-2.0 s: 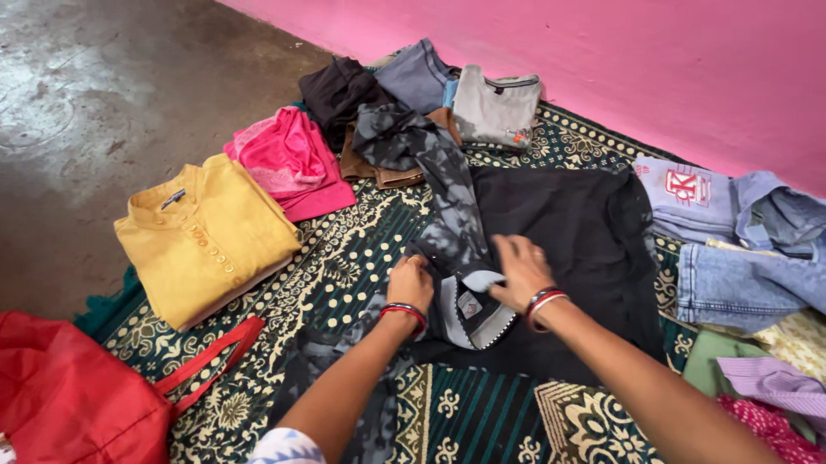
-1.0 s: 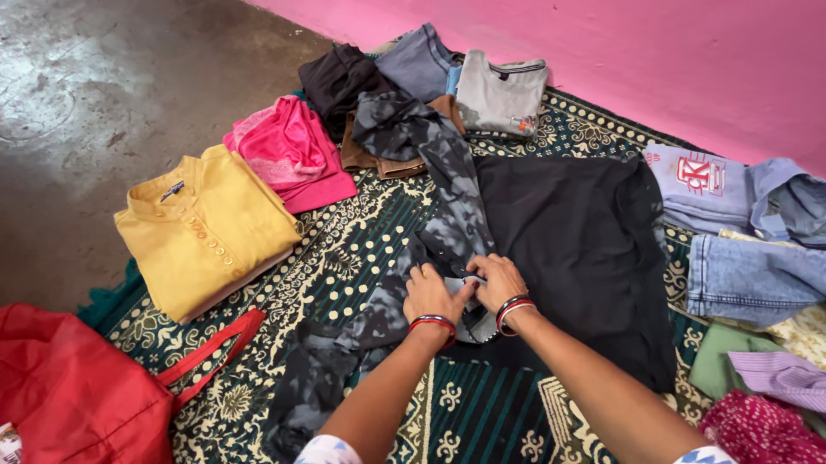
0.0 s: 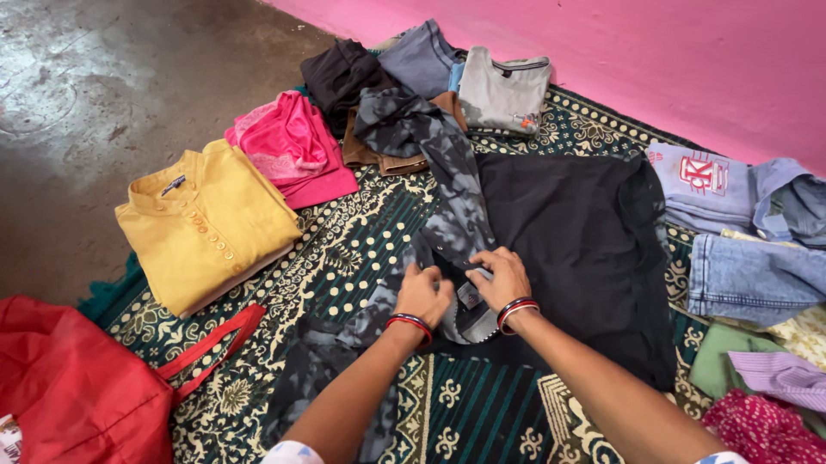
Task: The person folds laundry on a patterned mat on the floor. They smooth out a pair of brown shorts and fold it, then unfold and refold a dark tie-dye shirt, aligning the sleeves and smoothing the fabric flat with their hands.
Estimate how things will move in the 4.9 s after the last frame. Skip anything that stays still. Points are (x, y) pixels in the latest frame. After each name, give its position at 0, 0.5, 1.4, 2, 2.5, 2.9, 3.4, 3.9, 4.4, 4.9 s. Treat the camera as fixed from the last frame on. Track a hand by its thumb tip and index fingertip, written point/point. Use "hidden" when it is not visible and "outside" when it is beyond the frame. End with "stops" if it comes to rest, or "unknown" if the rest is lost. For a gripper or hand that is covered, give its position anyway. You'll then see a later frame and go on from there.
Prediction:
left hand: (444, 284)/(439, 283) (435, 281)/(429, 277) (438, 278)/(435, 278) (442, 282)/(442, 275) (433, 282)/(438, 276) (433, 284)/(440, 279) (445, 285)/(442, 285) (451, 281)/(441, 282) (438, 262)/(417, 259) (427, 269)/(428, 265)
right hand: (469, 274)/(473, 263) (446, 281)/(449, 275) (454, 280)/(453, 271) (453, 278)/(456, 271) (456, 277)/(453, 273) (454, 273)/(451, 268) (453, 274)/(457, 268) (458, 277)/(461, 264) (449, 295)/(450, 283) (443, 258)/(445, 249)

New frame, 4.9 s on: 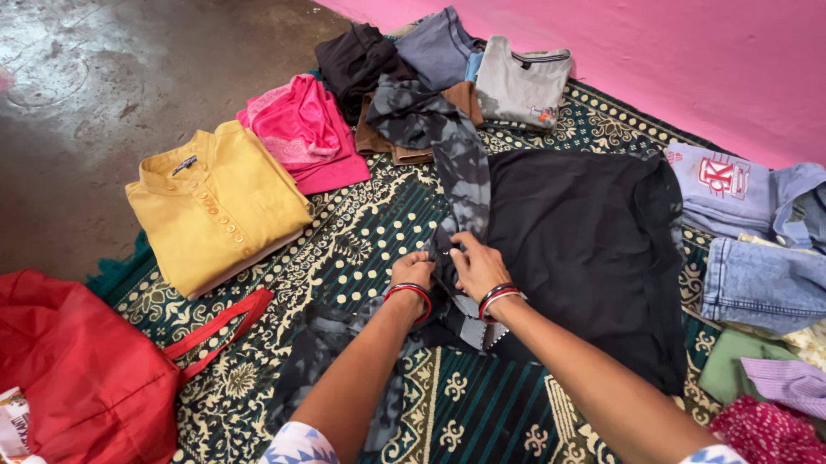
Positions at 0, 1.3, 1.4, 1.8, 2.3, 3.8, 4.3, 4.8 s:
left hand: (434, 264)/(436, 259) (439, 267)/(436, 261) (440, 267)/(438, 259) (432, 264)/(440, 259) (442, 266)/(437, 264) (437, 264)/(435, 263) (450, 296)/(431, 273) (473, 313)/(453, 270)
right hand: (453, 253)/(455, 245) (448, 257)/(446, 259) (449, 258)/(448, 260) (451, 259)/(450, 258) (443, 260)/(451, 261) (449, 272)/(453, 257) (481, 278)/(503, 265) (499, 295)/(478, 268)

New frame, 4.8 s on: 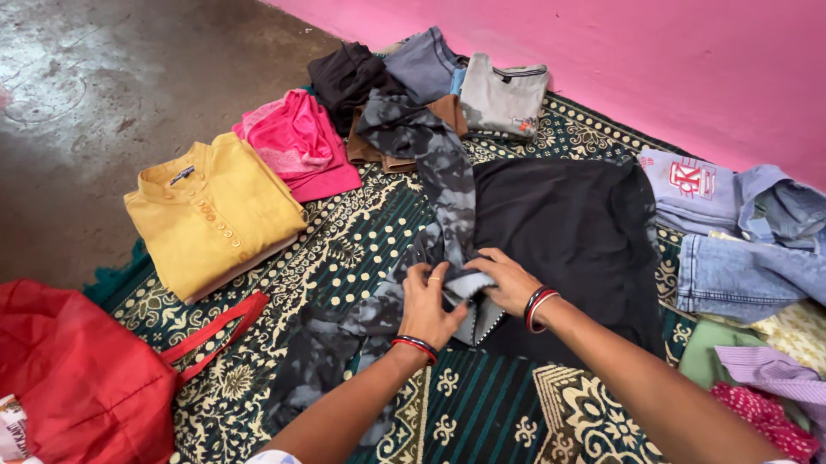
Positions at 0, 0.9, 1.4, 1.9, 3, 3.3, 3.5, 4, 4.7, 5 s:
dark tie-dye shirt: (498, 238) (506, 222) (507, 231) (509, 233) (509, 230) (511, 228) (510, 236) (513, 233) (508, 239) (506, 242)
left hand: (461, 307)/(442, 266) (443, 257)/(444, 244) (432, 235)/(427, 239) (442, 237)/(449, 246) (456, 290)/(464, 250) (448, 276)/(447, 257) (451, 263)/(441, 248) (437, 250)/(465, 217) (432, 258)/(458, 233) (433, 251)/(439, 242)
right hand: (486, 291)/(465, 266) (473, 251)/(481, 248) (478, 243)/(477, 253) (483, 262)/(492, 246) (493, 244)/(485, 255) (489, 243)/(485, 251) (478, 267)/(484, 262) (479, 254)/(482, 256) (466, 252)/(465, 272) (463, 276)/(463, 276)

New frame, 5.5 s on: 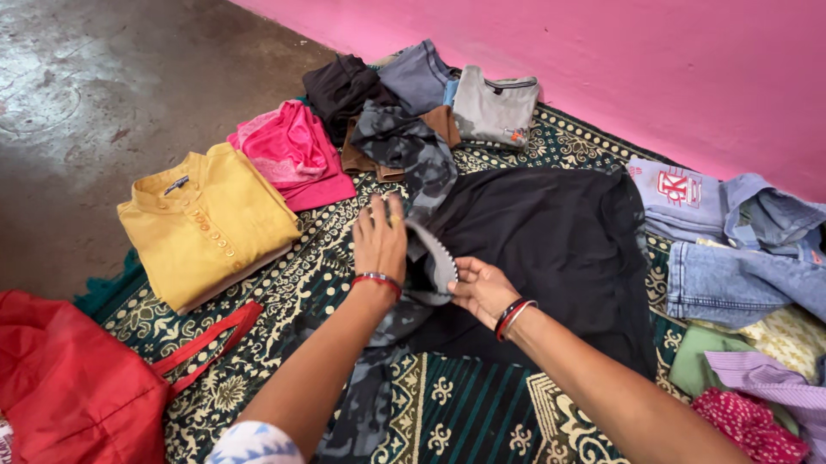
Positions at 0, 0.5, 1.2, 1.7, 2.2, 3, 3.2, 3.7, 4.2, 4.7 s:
dark tie-dye shirt: (497, 245) (501, 245) (509, 246) (480, 255) (472, 263) (464, 259) (484, 181) (514, 165) (485, 204) (484, 202)
left hand: (392, 229)/(391, 196) (436, 289)/(436, 283) (412, 262)/(414, 247) (353, 262)/(338, 283) (329, 261)/(338, 266) (315, 284)/(338, 273) (303, 107)/(324, 104) (342, 206)/(361, 205) (372, 292)/(382, 271) (369, 276)/(365, 278)
right hand: (450, 283)/(448, 265) (460, 258)/(458, 251) (445, 239)/(445, 235) (501, 303)/(500, 276) (556, 382)/(552, 325) (599, 302)/(596, 311) (704, 171)/(689, 161) (672, 255)/(661, 249) (599, 311)/(629, 295) (610, 305)/(634, 275)

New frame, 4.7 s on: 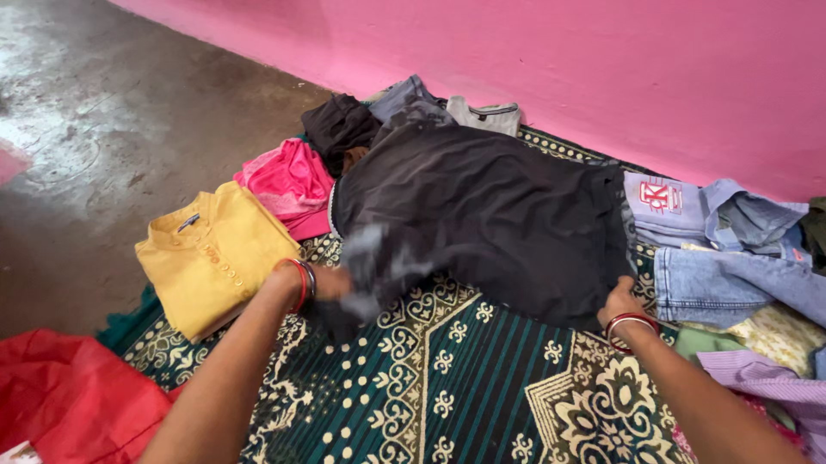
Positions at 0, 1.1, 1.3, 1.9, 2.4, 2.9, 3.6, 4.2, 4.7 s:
dark tie-dye shirt: (478, 217) (469, 232) (473, 231) (464, 227) (459, 222) (460, 249) (472, 248) (453, 241) (449, 240)
left hand: (372, 289)/(369, 291) (350, 348)/(336, 349) (337, 283)/(331, 289) (340, 244)/(334, 253) (313, 243)/(306, 246) (309, 276)/(310, 284) (324, 255)/(321, 261) (379, 262)/(358, 239) (466, 346)/(474, 332)
right hand: (607, 310)/(629, 280) (610, 320)/(615, 306) (584, 308)/(591, 283) (591, 284)/(605, 271) (610, 280)/(640, 279) (626, 309)/(637, 294) (395, 288)/(401, 256) (519, 312)/(525, 282) (618, 344)/(630, 341)

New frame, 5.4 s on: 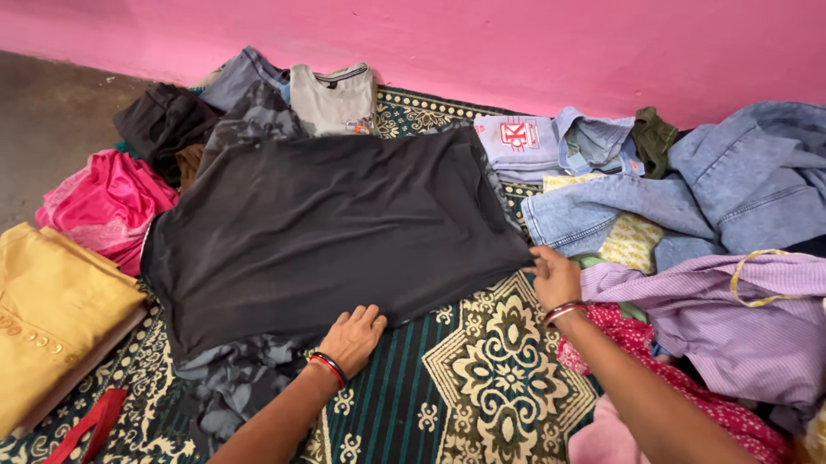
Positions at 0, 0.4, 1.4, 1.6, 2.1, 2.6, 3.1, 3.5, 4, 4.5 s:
dark tie-dye shirt: (329, 232) (336, 232) (344, 227) (344, 228) (344, 236) (352, 229) (352, 222) (365, 222) (360, 223) (346, 234)
left hand: (368, 338)/(380, 323) (368, 352)/(379, 333) (388, 293)/(371, 264) (390, 291)/(373, 261) (319, 293)/(305, 263) (294, 282)/(285, 260) (233, 213)/(232, 196) (225, 166)/(217, 167) (204, 162)/(206, 157) (327, 285)/(321, 255)
right hand: (540, 265)/(530, 252) (527, 291)/(539, 293) (454, 280)/(461, 248) (498, 227)/(520, 205) (470, 225)/(489, 196) (357, 260)/(353, 233) (326, 258)/(315, 229) (354, 207)/(352, 181) (369, 197)/(371, 176) (388, 270)/(382, 242)

